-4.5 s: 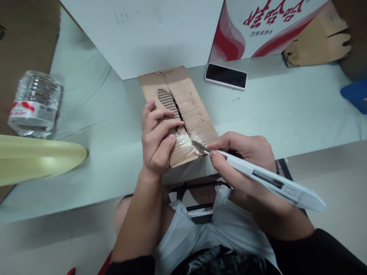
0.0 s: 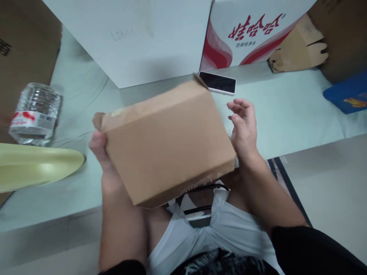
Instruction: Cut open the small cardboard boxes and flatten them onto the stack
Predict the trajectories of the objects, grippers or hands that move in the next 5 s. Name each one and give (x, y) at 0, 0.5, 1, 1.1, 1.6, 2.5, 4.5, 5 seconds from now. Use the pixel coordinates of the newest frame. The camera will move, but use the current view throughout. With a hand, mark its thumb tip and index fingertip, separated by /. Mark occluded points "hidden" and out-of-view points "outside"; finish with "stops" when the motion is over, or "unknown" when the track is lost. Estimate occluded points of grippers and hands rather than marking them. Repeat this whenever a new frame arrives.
small brown cardboard box: (166, 144) (166, 136) (162, 135) (163, 135) (162, 115) (153, 134) (311, 39) (305, 43)
right hand: (230, 118)/(232, 103) (208, 128)/(210, 114) (207, 135)/(210, 113) (215, 126)/(216, 113) (184, 158)/(183, 145) unknown

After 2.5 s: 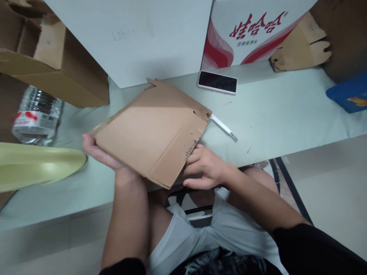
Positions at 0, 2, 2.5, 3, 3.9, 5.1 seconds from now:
small brown cardboard box: (154, 134) (314, 37) (309, 40) (302, 43) stops
small brown cardboard box: (60, 65) (60, 65) (60, 65) (60, 65) (66, 88) (143, 150)
left hand: (73, 129)/(115, 125) (91, 120)/(126, 104) (90, 122)/(125, 107) (69, 123)/(112, 107) outside (76, 134)/(54, 131)

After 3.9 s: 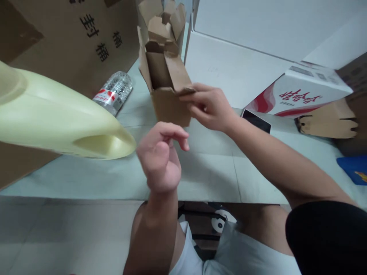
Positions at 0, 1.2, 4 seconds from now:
small brown cardboard box: (169, 88) (229, 158) (242, 137)
left hand: (162, 130)/(189, 141) (191, 128)/(173, 119) (219, 142)/(209, 138)
right hand: (186, 105)/(177, 105) (288, 207)/(265, 186) (316, 164)/(271, 138)

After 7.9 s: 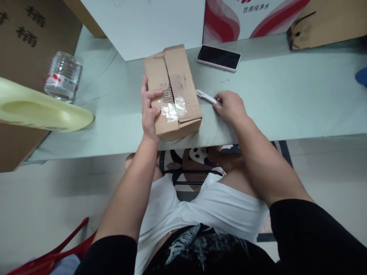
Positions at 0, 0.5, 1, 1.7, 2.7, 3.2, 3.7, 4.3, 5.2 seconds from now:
white utility knife: (211, 99) (290, 43) (288, 68) (259, 93) (269, 107) (295, 62) hidden hidden (236, 119)
small brown cardboard box: (173, 92) (182, 93) (191, 90) (188, 90) (190, 89) (192, 91) (192, 91) (193, 91) (167, 91)
left hand: (158, 108)/(161, 98) (172, 113)/(171, 100) (182, 112)/(179, 96) (182, 112)/(182, 96) (182, 112)/(181, 95) (179, 112)/(178, 96) unknown
right hand: (214, 106)/(213, 102) (281, 54)/(265, 42) (233, 78)/(229, 76) (213, 96)/(215, 98) (220, 107)/(219, 109) (247, 84)/(251, 76) (215, 101)/(213, 83) (214, 105)/(207, 88) (202, 120)/(204, 126)

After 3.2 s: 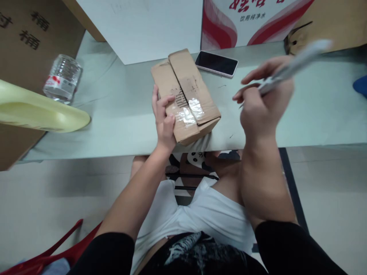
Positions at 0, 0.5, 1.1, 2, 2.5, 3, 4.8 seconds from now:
white utility knife: (287, 71) hidden hidden (231, 126) stops
small brown cardboard box: (186, 97) (186, 97) (187, 97) (162, 95) (156, 91) (156, 96) (162, 127)
right hand: (240, 91)/(244, 83) (208, 108)/(207, 89) (208, 111)/(202, 94) (198, 125)/(199, 131) (187, 124)/(187, 101) (184, 130)/(183, 116) (209, 105)/(201, 102)

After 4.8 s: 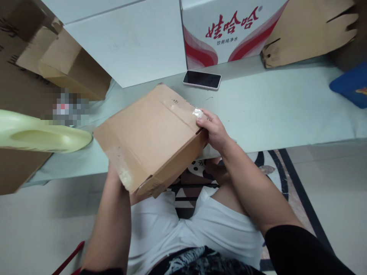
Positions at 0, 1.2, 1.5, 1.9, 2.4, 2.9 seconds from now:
small brown cardboard box: (154, 141) (170, 150) (175, 146) (130, 111) (223, 35) outside
right hand: (193, 119)/(188, 116) (200, 129)/(186, 131) (197, 120)/(190, 118) (204, 101)/(196, 108) (252, 87)/(257, 91) (321, 36)/(343, 39)

